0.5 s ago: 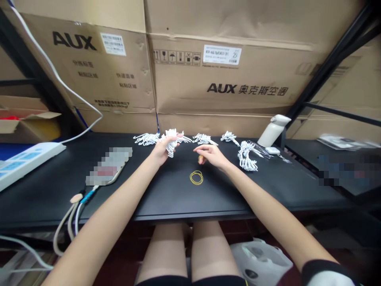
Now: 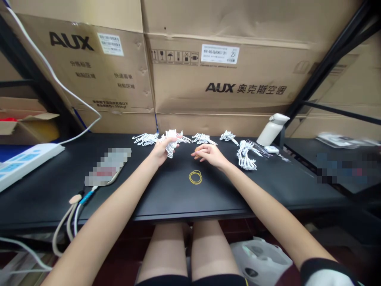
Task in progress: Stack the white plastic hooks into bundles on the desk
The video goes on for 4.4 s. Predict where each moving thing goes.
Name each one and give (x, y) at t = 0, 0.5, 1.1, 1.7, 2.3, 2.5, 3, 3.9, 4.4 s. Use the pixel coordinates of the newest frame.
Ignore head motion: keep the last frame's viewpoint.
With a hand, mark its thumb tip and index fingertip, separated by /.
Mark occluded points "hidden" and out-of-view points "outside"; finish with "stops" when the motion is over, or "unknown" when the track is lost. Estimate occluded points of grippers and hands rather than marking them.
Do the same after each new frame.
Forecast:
bundle of white plastic hooks: (171, 145) (172, 145) (172, 145) (172, 145) (172, 145) (172, 145) (175, 149) (181, 155) (181, 155)
yellow rubber band: (196, 156) (196, 149) (201, 150) (201, 150) (199, 154) (202, 155) (195, 177) stops
left hand: (178, 140)/(180, 135) (179, 141)/(180, 135) (179, 141)/(181, 136) (179, 141)/(181, 136) (180, 141)/(181, 137) (180, 141)/(181, 137) (183, 144)/(185, 139) (191, 156)/(193, 151) (191, 154)/(192, 144)
right hand: (195, 153)/(196, 152) (198, 154)/(198, 150) (201, 155)/(202, 148) (198, 150)/(205, 149) (196, 149)/(201, 154) (199, 152)/(201, 154) (196, 173)/(196, 173) (191, 157)/(190, 154) (192, 158)/(189, 154)

